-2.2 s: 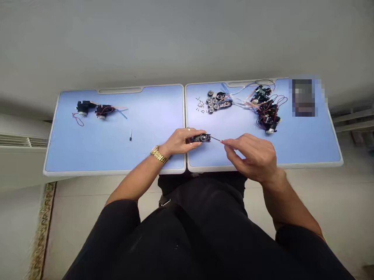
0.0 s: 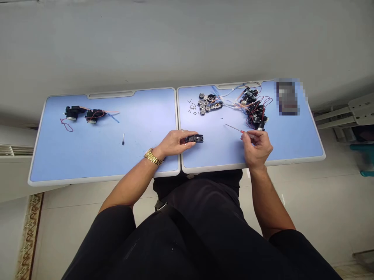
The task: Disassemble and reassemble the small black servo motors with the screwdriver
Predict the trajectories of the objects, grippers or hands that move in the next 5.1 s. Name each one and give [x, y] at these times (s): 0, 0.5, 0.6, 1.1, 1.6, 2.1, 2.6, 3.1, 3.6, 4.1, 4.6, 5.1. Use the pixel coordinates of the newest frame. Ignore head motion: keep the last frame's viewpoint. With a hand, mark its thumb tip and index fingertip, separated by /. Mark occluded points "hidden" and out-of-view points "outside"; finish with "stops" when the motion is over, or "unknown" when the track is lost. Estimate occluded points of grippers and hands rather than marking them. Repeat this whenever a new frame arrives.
thin screwdriver with red collar: [243, 132] [241, 128] [240, 128] [231, 128] [217, 132] stops
tiny dark screw: [222, 118] [222, 119] [223, 119] [210, 122] hidden hidden hidden hidden hidden hidden hidden hidden
right hand: [244, 134]/[247, 134] [241, 129]/[244, 129] [241, 129]/[244, 129] [233, 131]/[237, 130] [219, 134]/[223, 132] [219, 134]/[223, 133] [219, 136]/[222, 134] [224, 136]/[228, 133] [223, 138]/[226, 135] [223, 138]/[225, 135] [221, 137]/[222, 135] [221, 133]/[222, 132]

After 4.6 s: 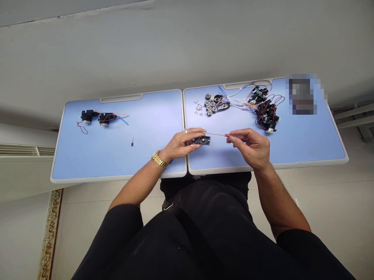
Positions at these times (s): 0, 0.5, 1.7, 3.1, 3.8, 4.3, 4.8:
thin screwdriver with red collar: [227, 135] [227, 134] [226, 137] [221, 137] [216, 137] [214, 136] [212, 134]
right hand: [228, 139]/[230, 136] [229, 134]/[230, 133] [231, 139]/[226, 140] [223, 139]/[221, 141] [218, 138]/[222, 141] [215, 136]/[218, 141] [214, 135]/[216, 140]

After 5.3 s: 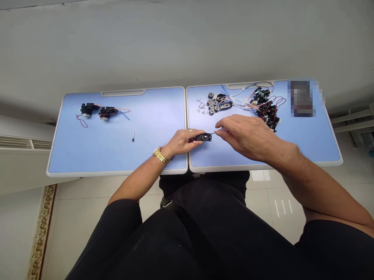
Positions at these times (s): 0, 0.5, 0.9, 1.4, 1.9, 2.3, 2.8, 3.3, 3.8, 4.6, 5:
small black servo motor: [203, 137] [202, 137] [203, 137] [202, 137] [203, 136] [204, 138] [203, 137] [206, 129] [205, 130] stops
thin screwdriver with red collar: [217, 131] [217, 129] [214, 133] [235, 130] [223, 128] [214, 128] [213, 127] [214, 119] [210, 119] [224, 127] [224, 128]
left hand: [202, 142]/[206, 134] [202, 142]/[206, 134] [202, 142]/[205, 134] [201, 142]/[206, 134] [202, 142]/[207, 133] [202, 144]/[207, 131] [205, 145]/[207, 132] [206, 137]/[209, 126] [204, 138]/[206, 128] [204, 137]/[206, 133] [204, 137]/[206, 132]
right hand: [218, 131]/[220, 132] [216, 129]/[223, 132] [221, 134]/[220, 140] [235, 131]/[242, 131] [220, 136]/[214, 132] [207, 144]/[205, 135] [208, 143]/[204, 135] [210, 135]/[207, 127] [209, 137]/[204, 127] [226, 128]/[223, 127] [226, 129]/[224, 132]

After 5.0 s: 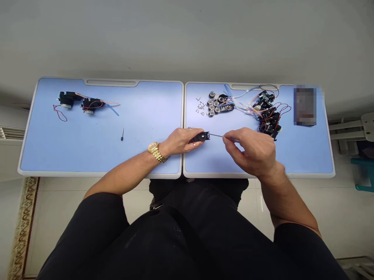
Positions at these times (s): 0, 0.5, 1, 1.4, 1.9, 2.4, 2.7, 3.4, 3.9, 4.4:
thin screwdriver with red collar: [224, 137] [221, 136] [212, 136] [212, 131] [212, 131] [212, 128] hidden hidden hidden hidden
left hand: [201, 142]/[204, 135] [201, 142]/[204, 136] [201, 142]/[203, 137] [201, 143]/[203, 139] [201, 142]/[203, 140] [201, 143]/[202, 140] [202, 143]/[204, 140] [201, 137]/[197, 138] [200, 141]/[202, 137] [201, 142]/[204, 137]
right hand: [227, 138]/[224, 141] [224, 138]/[221, 140] [219, 139]/[221, 146] [213, 131]/[221, 136] [212, 133]/[218, 136] [210, 132]/[217, 135] [213, 132]/[217, 133] [214, 118]/[209, 123] [205, 128]/[216, 125] [208, 131]/[219, 130]

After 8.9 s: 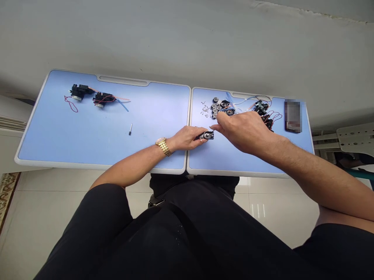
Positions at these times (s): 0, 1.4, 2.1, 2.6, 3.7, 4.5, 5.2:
thin screwdriver with red collar: hidden [217, 126] [217, 125] hidden [227, 126] [233, 125] [235, 142]
right hand: [214, 127]/[222, 127] [217, 126]/[221, 126] [215, 126]/[218, 125] [211, 129]/[219, 127] [227, 125]/[226, 124] [233, 125]/[232, 126] [237, 142]/[234, 142]

